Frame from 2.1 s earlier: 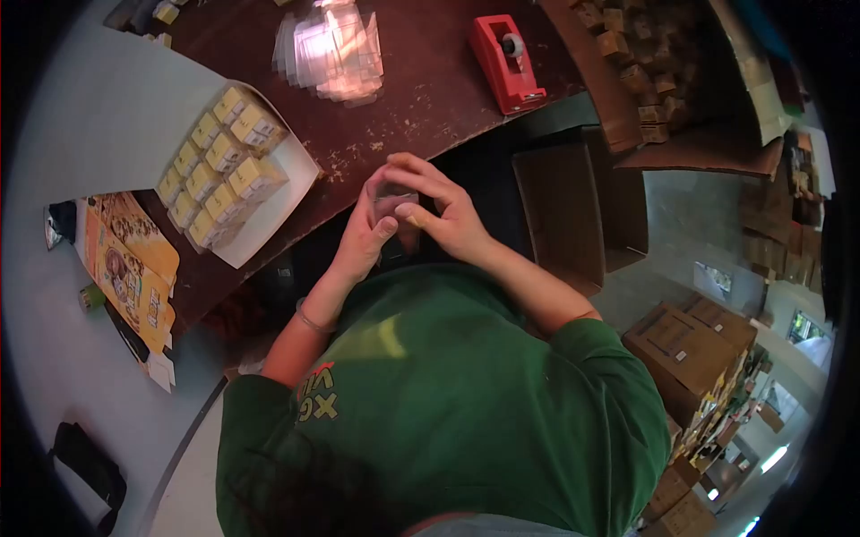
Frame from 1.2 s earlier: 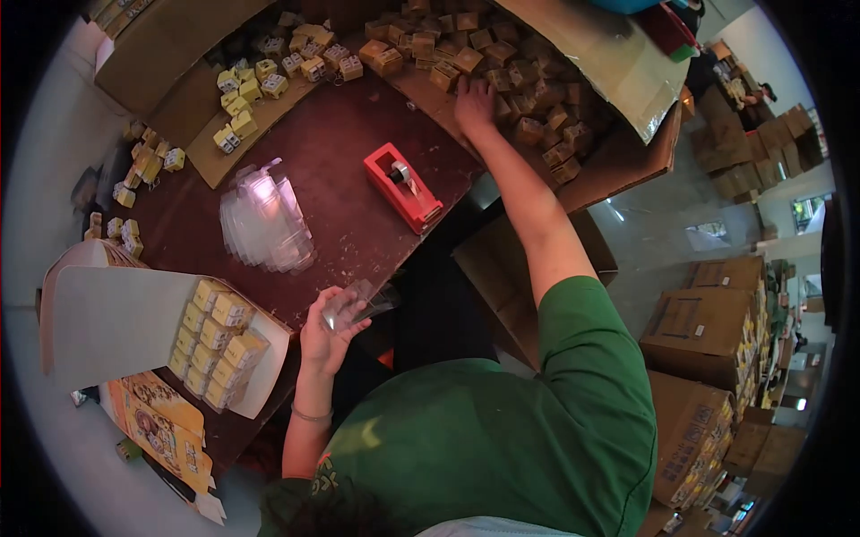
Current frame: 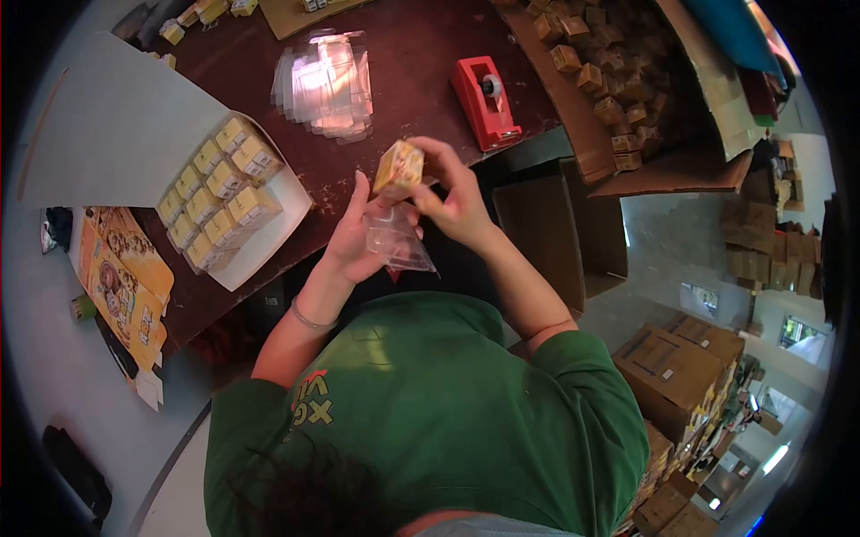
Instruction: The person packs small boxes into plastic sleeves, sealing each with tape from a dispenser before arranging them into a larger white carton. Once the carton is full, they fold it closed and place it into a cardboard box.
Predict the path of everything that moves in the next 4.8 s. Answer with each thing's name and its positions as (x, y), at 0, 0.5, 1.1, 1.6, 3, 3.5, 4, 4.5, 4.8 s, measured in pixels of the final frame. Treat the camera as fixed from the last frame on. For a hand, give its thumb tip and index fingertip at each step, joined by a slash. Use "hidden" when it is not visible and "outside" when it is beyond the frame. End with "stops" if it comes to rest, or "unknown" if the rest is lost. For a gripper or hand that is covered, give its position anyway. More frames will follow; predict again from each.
clear plastic sleeve: (395, 238) (369, 194) (367, 202) (390, 200) (374, 160) (375, 162) (386, 180) (381, 170) (386, 171)
small orange printed box: (399, 169) (398, 186) (383, 200) (353, 200) (369, 162) (370, 163) hidden hidden hidden
small yellow and white box: hidden hidden hidden hidden (392, 87) (397, 112) (377, 176) (379, 165) (386, 163)
left hand: (357, 174)/(412, 192) (304, 184)/(330, 164) (316, 187)/(326, 167) (327, 179)/(357, 155) (382, 178)/(357, 146) (383, 181)/(360, 147) (387, 193)/(375, 156) (381, 163)/(387, 140) (383, 165)/(388, 139)
right hand: (407, 193)/(409, 143) (401, 215)/(413, 167) (390, 234)/(398, 195) (391, 247)/(372, 214) (403, 105)/(397, 74) (391, 127)/(393, 93) (373, 191)/(368, 145) (386, 148)/(385, 144) (398, 198)/(385, 180)

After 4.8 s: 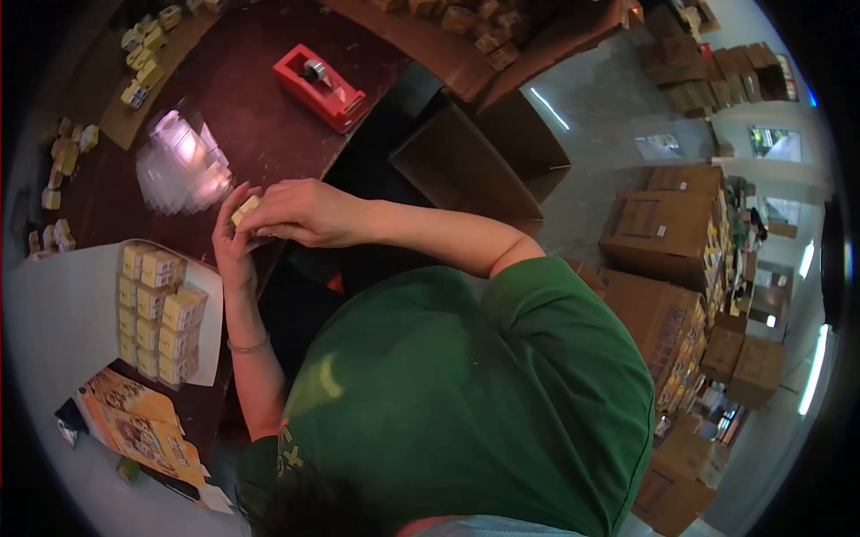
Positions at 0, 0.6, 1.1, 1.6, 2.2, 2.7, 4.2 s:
clear plastic sleeve: (250, 219) (247, 221) (255, 222) (259, 216) (258, 183) (316, 128) (326, 129)
small yellow and white box: (246, 212) (244, 217) (254, 219) (260, 214) (258, 181) (315, 128) hidden
left hand: (248, 213)/(245, 184) (251, 214)/(250, 193) (240, 216)/(238, 190) (275, 223)/(242, 204) (268, 189)/(242, 141) (332, 127)/(329, 112) (333, 126)/(333, 104)
right hand: (265, 241)/(245, 233) (256, 227)/(239, 212) (246, 212)/(240, 204) (245, 201)/(246, 181) (297, 145)/(288, 104) (352, 97)/(355, 97) (346, 91)/(349, 88)

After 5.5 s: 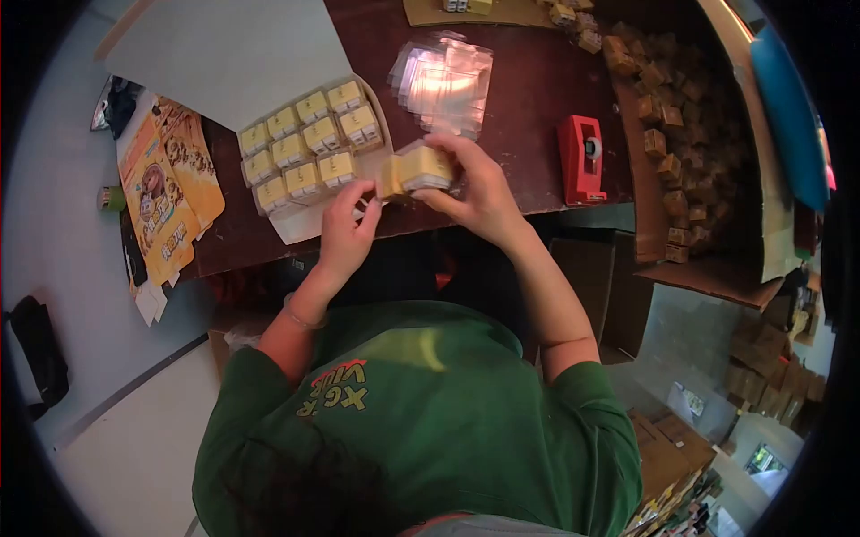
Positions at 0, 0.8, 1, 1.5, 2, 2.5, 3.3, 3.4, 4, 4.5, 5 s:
clear plastic sleeve: (415, 172) (364, 145) stops
small yellow and white box: (427, 168) (364, 143) stops
clear plastic sleeve: hidden (455, 98) (467, 108) (458, 203) (436, 259) (423, 288) (449, 253) (466, 237) (466, 187) (470, 211) (480, 254)
small orange printed box: hidden hidden hidden hidden hidden hidden hidden hidden hidden (607, 52) (509, 191)
left hand: (379, 201)/(379, 188) (372, 207)/(366, 183) (434, 215)/(434, 192) (438, 252)/(478, 202) (448, 276)/(462, 246) (426, 270)/(442, 261) (463, 274)/(459, 215) (465, 257)/(462, 200) (435, 162)/(458, 167) (462, 163)/(474, 174) (490, 175)/(520, 201)
right hand: (421, 198)/(433, 139) (446, 106)/(489, 81) (480, 90)/(493, 91) (476, 189)/(479, 162) (448, 262)/(444, 247) (433, 264)/(421, 255) (463, 265)/(459, 247) (469, 249)/(484, 210) (555, 110)/(570, 81) (618, 55)/(610, 42) (523, 210)/(517, 169)

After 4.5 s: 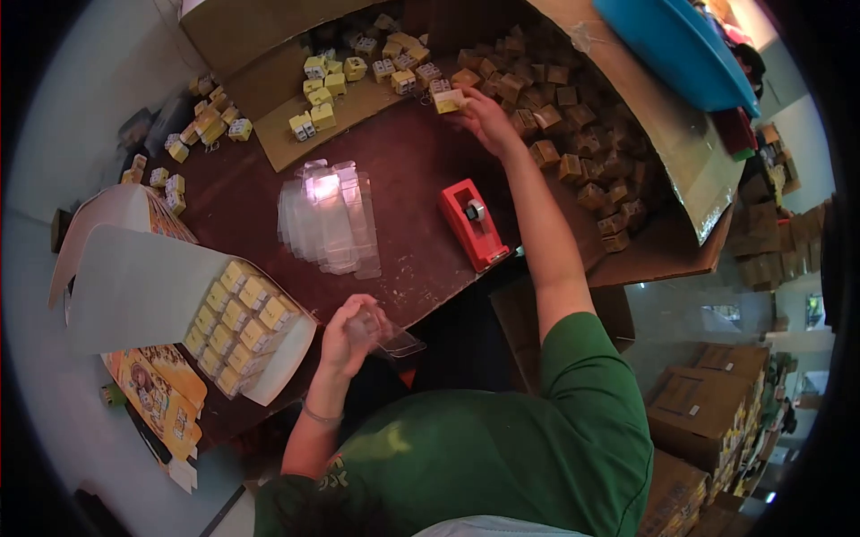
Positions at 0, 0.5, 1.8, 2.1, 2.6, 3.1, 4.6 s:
clear plastic sleeve: (382, 334) (400, 371) (363, 331) (373, 333) (369, 339) (361, 340) (374, 297)
small orange printed box: (449, 101) (396, 314) (379, 329) (385, 330) (377, 336) (361, 338) (371, 297)
small yellow and white box: (322, 117) (322, 117) hidden hidden hidden hidden (348, 146)
left hand: (353, 302)/(370, 303) (375, 308)/(413, 313) (306, 328)/(325, 307) (325, 338)/(328, 319) (336, 351)/(329, 333) (318, 344)/(326, 327) (382, 313)/(354, 286)
right hand: (458, 99)/(449, 86) (413, 326)/(396, 289) (391, 353)/(386, 311) (402, 346)/(396, 333) (400, 343)/(391, 333) (402, 363)/(386, 342) (360, 141)/(352, 134)

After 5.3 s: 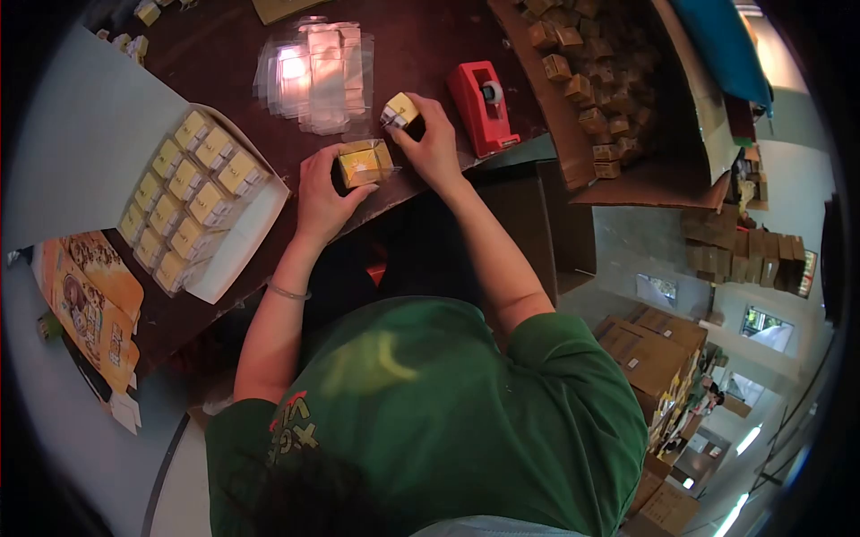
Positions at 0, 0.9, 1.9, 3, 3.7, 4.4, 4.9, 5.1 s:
clear plastic sleeve: (365, 164) (359, 165) (361, 167) (366, 180) (366, 172) (353, 174) (365, 192) (360, 190)
small yellow and white box: (399, 111) (418, 177) (405, 110) (365, 164) (361, 174) (351, 172) (364, 192) (359, 190)
left hand: (370, 187)/(346, 151) (370, 188)/(346, 153) (371, 191)/(347, 152) (373, 196)/(352, 156) (363, 162)/(369, 142) (359, 174)/(366, 161) (379, 215)/(366, 164) (371, 209)/(367, 164)
right hand: (388, 135)/(408, 91) (438, 171)/(411, 179) (402, 118)/(404, 86) (368, 186)/(350, 148) (396, 177)/(393, 154) (361, 193)/(359, 161) (367, 174)/(360, 165) (369, 177)/(365, 168)

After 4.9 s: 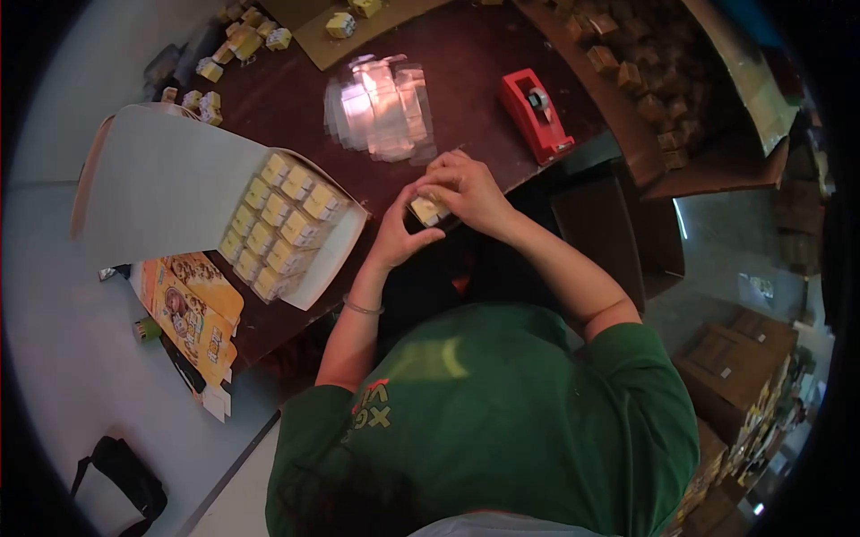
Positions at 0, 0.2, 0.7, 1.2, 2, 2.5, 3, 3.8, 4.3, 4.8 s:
clear plastic sleeve: (429, 209) (424, 208) (429, 203) (466, 164) (540, 153) (525, 160) (528, 178) (533, 151) (525, 150) (434, 214)
small orange printed box: hidden hidden hidden hidden hidden hidden (512, 186) (533, 150) (525, 147) (447, 204)
small yellow and white box: (427, 209) (423, 208) (428, 204) (465, 162) (540, 152) (525, 156) (539, 171) hidden hidden (415, 226)
left hand: (444, 229)/(430, 184) (439, 224)/(431, 184) (451, 212)/(423, 175) (465, 174)/(461, 129) (546, 167)/(549, 140) (523, 159)/(527, 127) (468, 149)/(490, 142) (541, 145)/(548, 133) (534, 150)/(538, 134) (384, 219)/(398, 213)
right hand: (426, 194)/(420, 187) (426, 197)/(422, 189) (424, 192)/(439, 168) (487, 184)/(486, 157) (570, 153)/(566, 154) (538, 167)/(536, 162) (527, 187)/(554, 141) (564, 149)/(558, 152) (532, 166)/(543, 142) (445, 219)/(447, 173)

